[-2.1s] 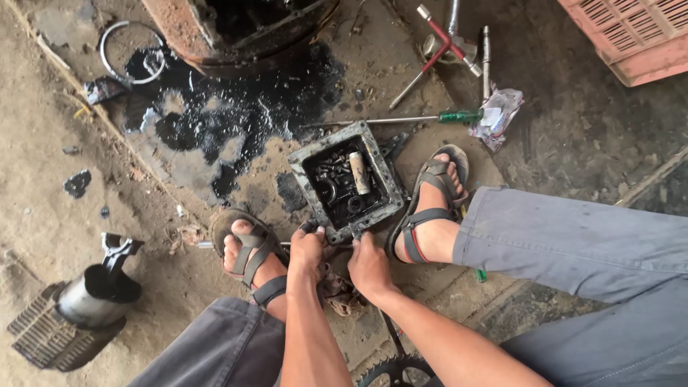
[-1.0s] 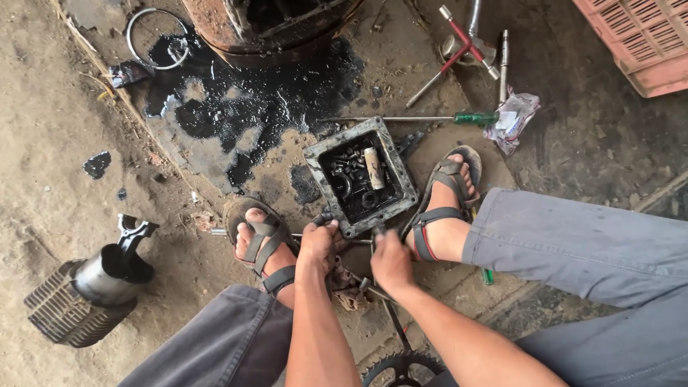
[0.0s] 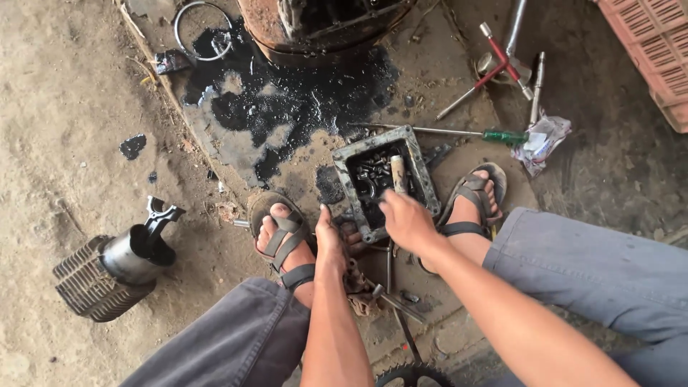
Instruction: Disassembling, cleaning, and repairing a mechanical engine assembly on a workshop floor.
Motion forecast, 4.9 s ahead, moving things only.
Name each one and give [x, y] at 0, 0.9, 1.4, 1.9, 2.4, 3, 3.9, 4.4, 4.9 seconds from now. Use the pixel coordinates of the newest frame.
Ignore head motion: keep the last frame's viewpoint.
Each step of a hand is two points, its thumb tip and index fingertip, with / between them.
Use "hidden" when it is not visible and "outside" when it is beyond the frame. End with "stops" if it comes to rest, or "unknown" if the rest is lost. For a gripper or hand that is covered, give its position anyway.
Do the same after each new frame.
flat metal scraper blade: [372, 215] [357, 171] [361, 174] [365, 177] [372, 142] [373, 145] [342, 166] [361, 153] [370, 153]
left hand: [321, 205]/[357, 214] [325, 206]/[360, 212] [358, 217]/[360, 218] [358, 217]/[360, 217] [359, 218]/[359, 216] [361, 219]/[357, 218] [371, 224]/[347, 215] [365, 230]/[344, 214] [370, 230]/[348, 214]
right hand: [385, 203]/[392, 205] [364, 176]/[374, 176] [369, 168]/[373, 167] [380, 182]/[382, 183] [374, 153]/[381, 156] [373, 159]/[377, 156] [346, 168]/[353, 178] [366, 160]/[370, 170] [366, 161]/[368, 171]

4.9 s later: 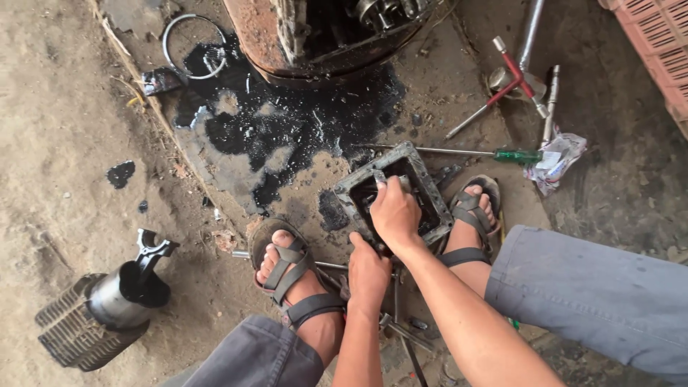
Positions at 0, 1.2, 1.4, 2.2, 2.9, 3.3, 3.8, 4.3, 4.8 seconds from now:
flat metal scraper blade: [380, 178] [365, 183] [356, 190] [375, 184] [354, 188] [376, 171] [352, 187] [370, 178] [382, 169]
left hand: [382, 257]/[357, 240] [377, 256]/[354, 238] [374, 252]/[356, 240] [377, 247]/[354, 238] [377, 256]/[364, 250] [382, 258]/[367, 251] [380, 259]/[364, 249] [384, 262]/[374, 252] [384, 261]/[371, 253]
right hand: [376, 187]/[378, 196] [361, 192]/[370, 192] [359, 194]/[367, 196] [369, 190]/[374, 189] [366, 187]/[369, 192] [376, 186]/[381, 186] [363, 193]/[368, 190] [367, 191]/[370, 187] [382, 181]/[384, 178]

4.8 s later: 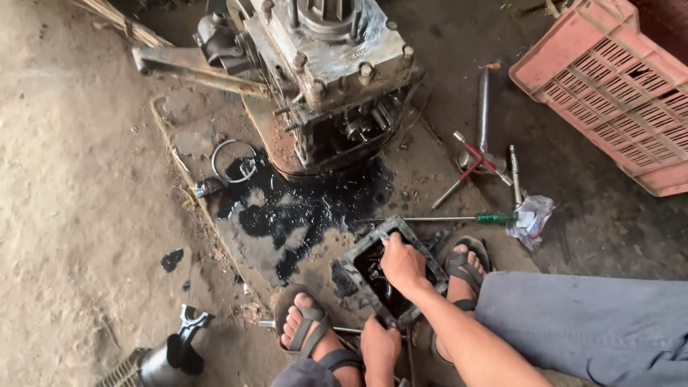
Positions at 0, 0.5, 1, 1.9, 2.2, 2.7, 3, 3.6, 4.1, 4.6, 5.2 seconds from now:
flat metal scraper blade: [384, 238] [362, 238] [376, 225] [387, 232] [357, 254] [371, 233] [370, 234] [371, 231] [367, 235] [379, 225] [382, 225]
right hand: [384, 248]/[387, 245] [369, 242]/[376, 248] [383, 236]/[387, 241] [389, 234]/[393, 239] [363, 261]/[370, 262] [372, 243]/[376, 243] [372, 242]/[376, 241] [372, 240]/[376, 235] [378, 241]/[371, 236] [376, 234]/[380, 231] [377, 233]/[376, 231]

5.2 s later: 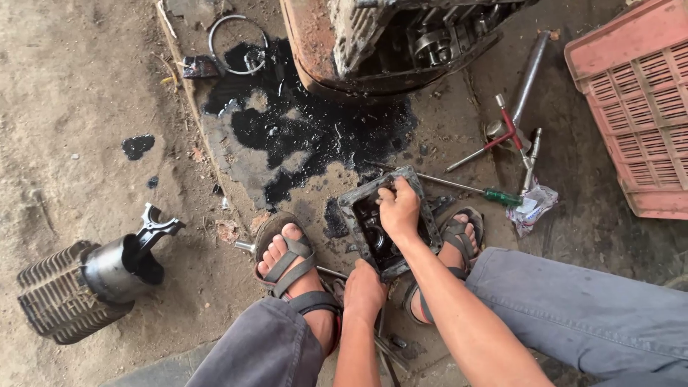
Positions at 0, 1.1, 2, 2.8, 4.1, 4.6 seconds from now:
square metal oil pan: [390, 223] [388, 221] [381, 221] [371, 230] [376, 236] [377, 236]
flat metal scraper blade: [390, 182] [446, 180] [415, 207] [390, 281] [381, 283] [354, 264]
left hand: [379, 286]/[364, 273] [351, 202]/[352, 196] [338, 189]/[341, 179] [325, 220]/[321, 211] [326, 228]/[322, 218] [325, 227]/[319, 217]
right hand: [383, 188]/[383, 186] [454, 167]/[456, 167] [420, 200]/[415, 200] [387, 293]/[393, 290] [366, 292]/[377, 290] [345, 277]/[350, 277]

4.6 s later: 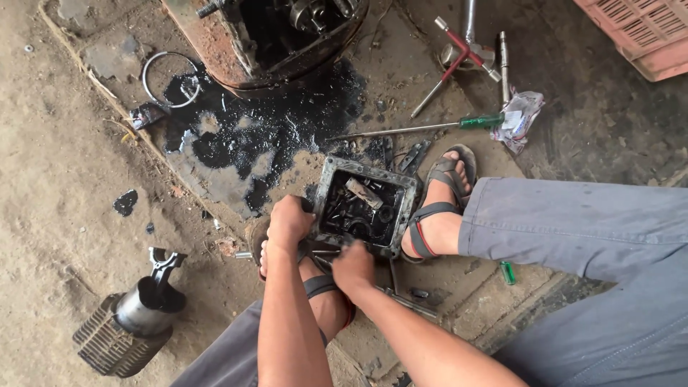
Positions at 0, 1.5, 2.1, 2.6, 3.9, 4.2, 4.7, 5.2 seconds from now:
flat metal scraper blade: [348, 241] [355, 247] [346, 244] [320, 233] [350, 245] [334, 245] [343, 246] [351, 247]
right hand: [344, 256]/[349, 254] [350, 255]/[353, 259] [340, 253]/[343, 259] [320, 249]/[323, 250] [347, 254]/[353, 255] [334, 255]/[339, 255] [345, 258]/[354, 256] [346, 260]/[357, 261]

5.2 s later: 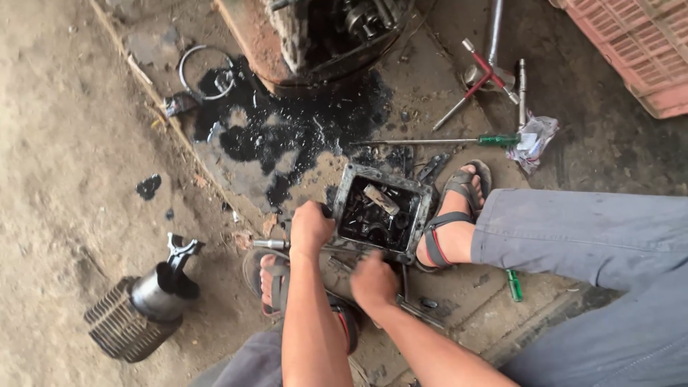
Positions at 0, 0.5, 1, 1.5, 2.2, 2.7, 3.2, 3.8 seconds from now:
flat metal scraper blade: [367, 250] [375, 251] [375, 241] [312, 255] [307, 228] [311, 212] [322, 244] [328, 234]
left hand: [326, 219]/[322, 215] [325, 222]/[320, 216] [327, 222]/[320, 217] [303, 189]/[315, 205] [299, 218]/[305, 231] [302, 220]/[315, 221] [307, 212]/[332, 227] [312, 218]/[327, 230]
right hand: [361, 263]/[370, 264] [367, 257]/[376, 259] [375, 250]/[378, 256] [325, 242]/[319, 246] [321, 224]/[310, 223] [326, 212]/[319, 208] [349, 236]/[333, 242] [347, 225]/[337, 229]

